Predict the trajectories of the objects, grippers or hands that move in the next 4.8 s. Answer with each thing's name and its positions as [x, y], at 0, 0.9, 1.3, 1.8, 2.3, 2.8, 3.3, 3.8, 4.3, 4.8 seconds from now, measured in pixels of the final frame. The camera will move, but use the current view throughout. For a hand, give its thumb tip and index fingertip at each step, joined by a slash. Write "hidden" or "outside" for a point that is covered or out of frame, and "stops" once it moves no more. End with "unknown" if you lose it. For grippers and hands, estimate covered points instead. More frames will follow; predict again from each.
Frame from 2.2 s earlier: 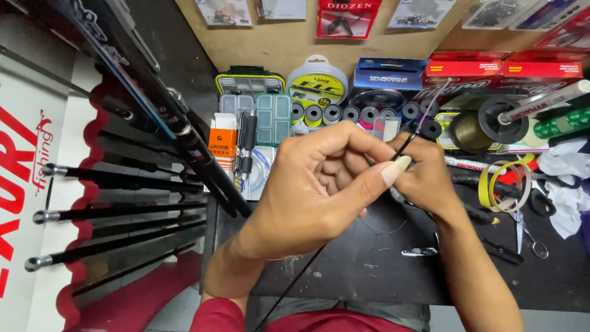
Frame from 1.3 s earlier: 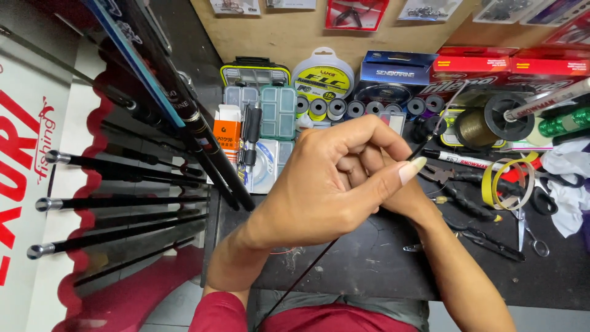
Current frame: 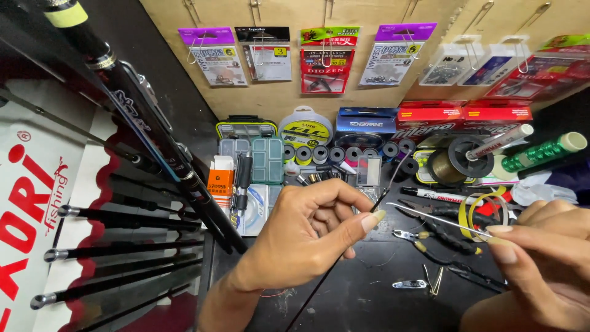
thin black fishing rod: [330, 270] [330, 268] [330, 268] [331, 266] [330, 272] [338, 287] [342, 295] [349, 292] [353, 292] [362, 303]
long metal needle: [438, 219] [434, 208] [435, 207] [445, 209] [420, 229] [404, 251] [388, 273] [388, 273] [388, 273] hidden
gold-toned nail clipper with open lever: [434, 279] [434, 279] [434, 279] [434, 279] [434, 279] [434, 279] [434, 279] [434, 283] [442, 293] [543, 278]
left hand: [375, 221]/[371, 218] [375, 220]/[368, 216] [375, 219]/[367, 217] [376, 218]/[368, 217] [380, 219]/[373, 213] [384, 237]/[377, 227] [390, 240]/[381, 235] [396, 252]/[383, 236] [401, 254]/[389, 242] [412, 254]/[403, 248]
right hand: [496, 248]/[500, 225] [489, 235]/[497, 218] [491, 239]/[491, 216] [508, 236]/[510, 220] [430, 221]/[430, 225] [370, 239]/[376, 246] [428, 259]/[435, 263] [430, 280]/[438, 287] [437, 285]/[443, 298] [526, 273]/[517, 263]

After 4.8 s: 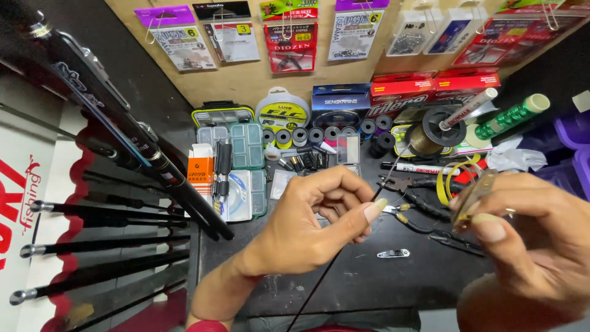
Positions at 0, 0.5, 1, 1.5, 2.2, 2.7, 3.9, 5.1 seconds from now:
thin black fishing rod: [333, 262] [370, 200] [359, 197] [354, 181] [352, 182] [352, 182] [352, 183] [347, 187]
gold-toned nail clipper with open lever: [473, 200] [462, 144] [439, 142] [412, 137] [385, 120] [386, 123] [382, 132] [431, 134]
left hand: [377, 211]/[370, 208] [374, 210]/[372, 204] [381, 196]/[370, 162] [376, 182]/[379, 178] [377, 187]/[376, 185] [375, 187]/[375, 188] [379, 189]/[378, 188] [382, 185]/[385, 187]
right hand: [485, 220]/[477, 212] [491, 201]/[511, 189] [477, 190]/[524, 139] [482, 192]/[469, 161] [403, 203]/[451, 166] [402, 203]/[449, 167] [397, 197]/[429, 174] [447, 209]/[494, 165]

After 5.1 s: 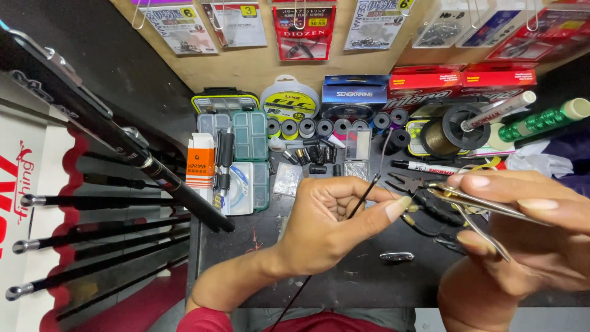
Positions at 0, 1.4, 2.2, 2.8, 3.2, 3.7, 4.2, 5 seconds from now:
thin black fishing rod: [358, 206] [308, 292] [314, 304] [330, 305] [329, 298] [331, 286] [330, 289] [327, 291]
gold-toned nail clipper with open lever: [481, 204] hidden hidden hidden [476, 232] [457, 227] [433, 227] [431, 230]
left hand: [398, 209]/[400, 209] [400, 223]/[402, 220] [390, 217]/[390, 222] [412, 233]/[422, 226] [406, 232]/[414, 228] [397, 227]/[415, 224] [397, 228]/[416, 228] [396, 229]/[417, 229]
right hand: [469, 241]/[535, 208] [412, 247]/[425, 252] [500, 274]/[500, 286] [545, 270]/[543, 278] [470, 253]/[472, 247] [442, 254]/[506, 244] [425, 263]/[464, 230] [420, 252]/[470, 248]

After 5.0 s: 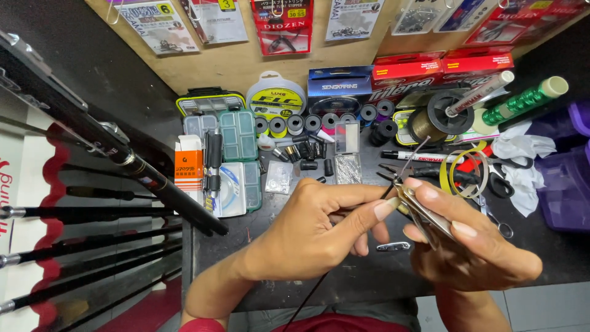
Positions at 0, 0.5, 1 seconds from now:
thin black fishing rod: [323, 278] [326, 276] [331, 268]
gold-toned nail clipper with open lever: [423, 210] [424, 211] [466, 208]
right hand: [414, 234]/[462, 223] [416, 233]/[467, 226] [447, 226]/[509, 214]

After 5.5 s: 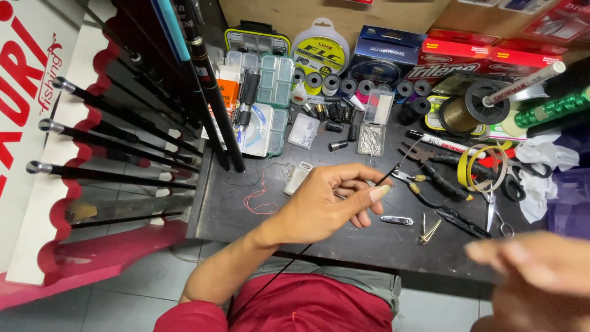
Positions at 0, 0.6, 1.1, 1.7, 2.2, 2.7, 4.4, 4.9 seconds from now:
thin black fishing rod: [305, 249] [300, 258] [302, 260] [308, 247] [304, 247] [333, 224] [373, 180] [375, 176]
left hand: [380, 193]/[389, 186] [381, 199]/[393, 191] [384, 201]/[397, 195] [385, 190]/[389, 182] [380, 186]/[385, 179] [424, 161]/[428, 148] unknown
right hand: [534, 276]/[495, 249] [445, 179]/[428, 167] [428, 149]/[425, 163] [394, 199]/[394, 186] [345, 279]/[334, 277] [306, 263]/[303, 244] [405, 141]/[385, 148] [404, 145]/[404, 134]

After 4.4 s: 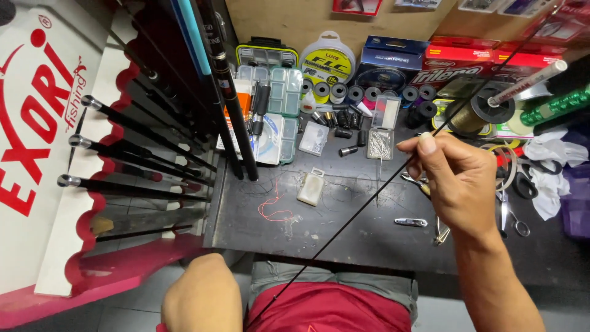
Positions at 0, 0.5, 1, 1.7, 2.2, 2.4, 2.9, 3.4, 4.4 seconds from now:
right hand: [423, 138]/[402, 147] [420, 143]/[420, 133] [425, 137]/[418, 135] [425, 130]/[420, 137] [448, 106]/[443, 113] [461, 88]/[452, 95] [430, 123]/[428, 111] [379, 189]/[374, 196] [452, 122]/[442, 135]

